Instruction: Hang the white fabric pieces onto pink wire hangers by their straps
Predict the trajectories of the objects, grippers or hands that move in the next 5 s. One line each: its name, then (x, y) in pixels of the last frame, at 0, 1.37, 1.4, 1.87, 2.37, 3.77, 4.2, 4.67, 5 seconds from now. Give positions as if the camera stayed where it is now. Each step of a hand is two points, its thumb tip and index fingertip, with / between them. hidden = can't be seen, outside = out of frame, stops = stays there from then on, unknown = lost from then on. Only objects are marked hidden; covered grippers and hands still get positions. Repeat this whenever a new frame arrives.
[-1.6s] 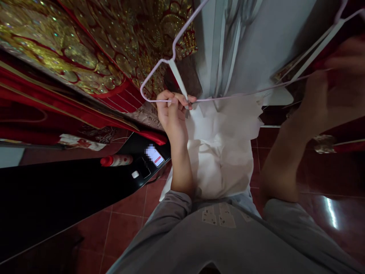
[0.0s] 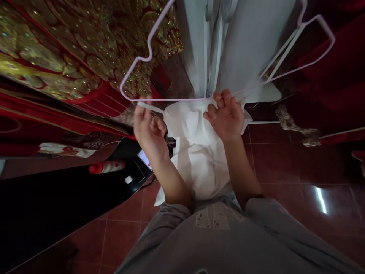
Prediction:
pink wire hanger: (211, 98) (221, 96) (220, 97) (215, 99) (221, 95) (221, 98) (230, 96) (230, 93) (227, 93)
white fabric garment with straps: (201, 148) (213, 149) (212, 149) (209, 149) (212, 143) (206, 152) (209, 148) (207, 152) (206, 150)
left hand: (141, 110)/(144, 101) (162, 94)/(172, 107) (162, 94)/(172, 107) (159, 93)/(168, 105) (158, 92)/(168, 105) (136, 113)/(129, 109) (130, 78)/(132, 72) (145, 62)/(153, 75) (142, 89)/(146, 85)
right hand: (232, 96)/(217, 102) (258, 89)/(259, 97) (260, 90)/(260, 98) (292, 54)/(301, 41) outside (257, 87)/(251, 96) (259, 84)/(252, 93) (253, 83)/(248, 93) (252, 83)/(246, 94)

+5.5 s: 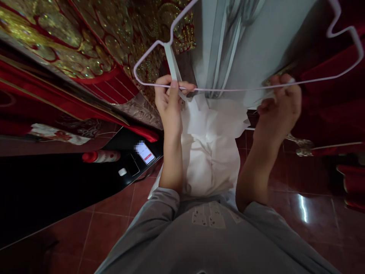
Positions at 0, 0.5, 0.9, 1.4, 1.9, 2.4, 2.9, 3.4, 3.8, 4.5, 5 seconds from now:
pink wire hanger: (234, 90) (237, 93) (235, 95) (234, 91) (225, 94) (221, 95) (227, 92) (228, 92) (228, 94) (237, 94) (247, 92)
left hand: (171, 78)/(173, 83) (169, 78)/(169, 86) (173, 79)/(171, 86) (181, 83)/(179, 89) (181, 94)/(183, 100) (130, 86)/(137, 76) (181, 80)/(187, 89) (179, 81)/(185, 91) (177, 80)/(184, 89) (186, 84)/(194, 92) (150, 97)/(147, 85)
right hand: (280, 88)/(281, 82) (331, 75)/(359, 55) (286, 72)/(317, 31) (246, 106)/(249, 93) (259, 84)/(246, 98) (252, 87)/(240, 99) (257, 95)/(246, 98) (263, 95)/(259, 98) (323, 69)/(319, 64) (249, 95)/(257, 83) (272, 78)/(269, 82)

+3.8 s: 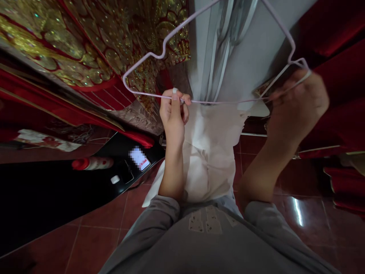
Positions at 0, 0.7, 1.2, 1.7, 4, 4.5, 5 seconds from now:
pink wire hanger: (220, 103) (228, 102) (237, 101) (237, 99) (228, 100) (229, 103) (232, 104)
left hand: (173, 89)/(179, 97) (182, 93)/(189, 100) (147, 104)/(144, 93) (177, 94)/(170, 67) (134, 76)/(145, 86) (159, 92)/(167, 98) (118, 68)/(150, 74)
right hand: (298, 83)/(294, 79) (239, 103)/(245, 92) (257, 89)/(256, 93) (251, 89)/(249, 92) (276, 92)/(270, 87) (248, 96)/(238, 100) (241, 99)/(235, 105)

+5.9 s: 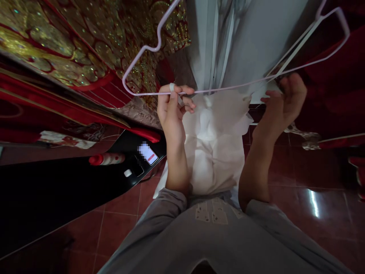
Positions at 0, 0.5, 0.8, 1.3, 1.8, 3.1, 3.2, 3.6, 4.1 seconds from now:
pink wire hanger: (231, 88) (230, 89) (238, 90) (239, 88) (239, 91) (240, 89) (239, 89) (236, 91) (230, 92)
left hand: (173, 85)/(177, 93) (174, 86)/(176, 94) (176, 90)/(180, 95) (180, 89)/(183, 96) (152, 107)/(146, 98) (167, 83)/(171, 90) (164, 81)/(168, 90) (164, 79)/(161, 91) (167, 82)/(162, 89)
right hand: (268, 98)/(286, 83) (269, 85)/(265, 100) (312, 53)/outside (252, 88)/(252, 84) (263, 78)/(251, 87) (278, 85)/(276, 76) (310, 92)/(329, 78) unknown

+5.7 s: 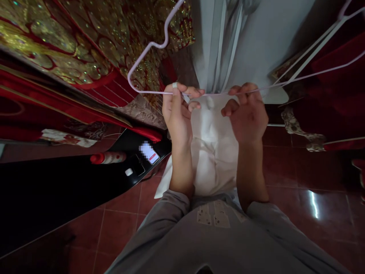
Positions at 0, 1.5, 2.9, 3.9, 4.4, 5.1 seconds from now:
pink wire hanger: (234, 93) (236, 93) (250, 89) (246, 92) (243, 95) (241, 92)
left hand: (174, 82)/(183, 91) (172, 83)/(182, 88) (151, 30)/(152, 53) (157, 74)/(166, 86) (154, 73)/(164, 86) (160, 77)/(172, 89)
right hand: (249, 91)/(241, 99) (269, 90)/(270, 85) (271, 80)/(271, 85) outside (324, 68)/(361, 40) (257, 96)/(249, 89)

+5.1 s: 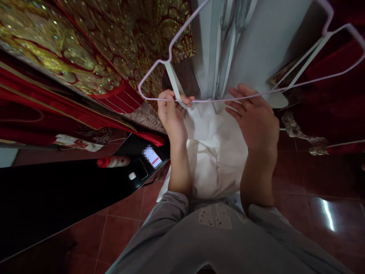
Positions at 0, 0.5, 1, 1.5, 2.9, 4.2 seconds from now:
pink wire hanger: (237, 99) (235, 100) (230, 102) (227, 102) (230, 100) (249, 98)
left hand: (164, 88)/(174, 98) (185, 109)/(189, 111) (117, 96)/(124, 78) (183, 97)/(189, 106) (184, 97)/(190, 106) (169, 93)/(156, 76)
right hand: (250, 102)/(243, 96) (259, 90)/(250, 103) (257, 90)/(248, 103) (250, 95)/(243, 100) unknown

